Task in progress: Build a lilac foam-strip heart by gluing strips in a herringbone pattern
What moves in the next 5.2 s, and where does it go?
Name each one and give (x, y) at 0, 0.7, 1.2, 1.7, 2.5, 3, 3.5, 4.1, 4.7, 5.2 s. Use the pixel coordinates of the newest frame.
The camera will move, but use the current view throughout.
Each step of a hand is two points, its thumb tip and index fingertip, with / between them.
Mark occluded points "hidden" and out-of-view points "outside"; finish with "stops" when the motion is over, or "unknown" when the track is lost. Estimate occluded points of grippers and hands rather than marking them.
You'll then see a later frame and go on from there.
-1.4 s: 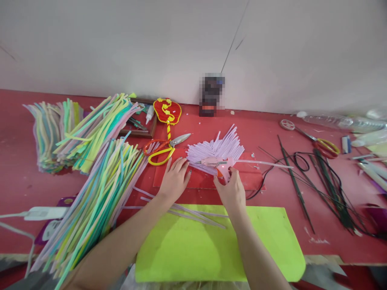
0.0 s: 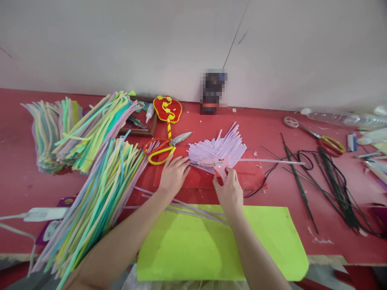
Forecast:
pink hot glue gun: (220, 165) (220, 166) (222, 166) (226, 170) (232, 174) (235, 174) (238, 176) (242, 178) (244, 179) (248, 180)
right hand: (218, 177)/(223, 170) (219, 177)/(222, 171) (220, 178)/(224, 173) (223, 182)/(228, 177) (229, 185)/(234, 179) (231, 187)/(236, 181) (234, 188)/(240, 183) (238, 190)/(243, 185) (239, 192)/(246, 187) (243, 193)/(249, 189)

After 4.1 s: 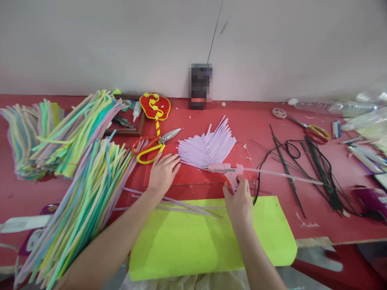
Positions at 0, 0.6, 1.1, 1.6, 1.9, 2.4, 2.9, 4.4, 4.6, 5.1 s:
pink hot glue gun: (230, 171) (233, 172) (236, 173) (241, 175) (243, 176) (253, 170) (231, 135) (226, 139) stops
right hand: (227, 183)/(233, 178) (229, 185)/(236, 180) (232, 186)/(239, 181) (236, 187)/(243, 183) (237, 188)/(245, 184) (241, 180)/(255, 177) (224, 144)/(232, 142) (208, 169)/(208, 169) (208, 169)/(208, 169) (209, 167)/(210, 166)

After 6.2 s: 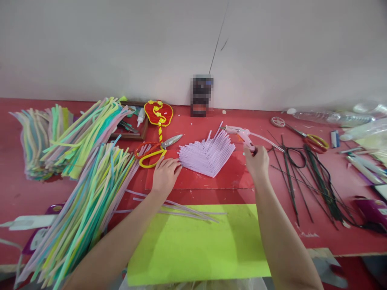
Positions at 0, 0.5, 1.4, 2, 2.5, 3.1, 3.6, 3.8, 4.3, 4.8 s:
left hand: (180, 166)/(181, 165) (180, 166)/(181, 165) (180, 166)/(182, 164) (178, 166)/(180, 159) (177, 166)/(180, 158) (177, 166)/(180, 156) (179, 167)/(181, 157) (189, 178)/(189, 163) (200, 193)/(201, 174) (202, 193)/(202, 175)

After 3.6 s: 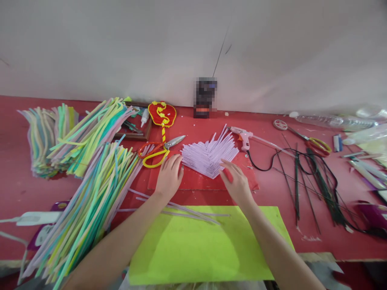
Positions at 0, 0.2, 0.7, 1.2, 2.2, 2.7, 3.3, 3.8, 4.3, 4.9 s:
left hand: (181, 168)/(184, 157) (191, 179)/(191, 164) (202, 194)/(203, 175) (204, 193)/(204, 176) (203, 193)/(206, 177) (199, 184)/(203, 175) (185, 172)/(190, 167) (188, 172)/(189, 168) (190, 173)/(188, 175) (193, 178)/(193, 181)
right hand: (222, 171)/(219, 166) (217, 178)/(213, 169) (216, 187)/(213, 175) (216, 188)/(212, 176) (215, 188)/(212, 176) (221, 187)/(215, 179) (220, 188)/(214, 179) (216, 190)/(210, 176) (216, 189)/(209, 177) (198, 177)/(193, 178)

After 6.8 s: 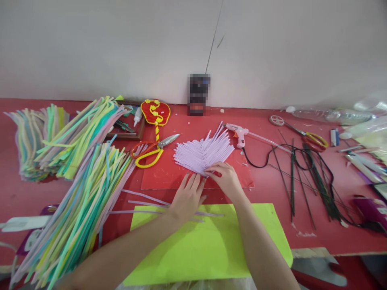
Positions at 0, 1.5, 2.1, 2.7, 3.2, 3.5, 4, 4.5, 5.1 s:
lilac strip: (190, 169) (191, 169) (192, 169) (187, 166) (186, 166) (185, 166) (184, 166) stops
left hand: (206, 194)/(204, 178) (204, 193)/(201, 179) (188, 183)/(189, 171) (174, 167)/(179, 161) (173, 164)/(178, 160) (174, 163)/(178, 161) (175, 162)/(176, 162) (174, 163)/(174, 162) (174, 163)/(172, 163)
right hand: (207, 171)/(205, 172) (206, 174)/(205, 174) (206, 170)/(205, 171) (188, 163)/(183, 164) (185, 165)/(182, 165) (186, 165)/(183, 166) stops

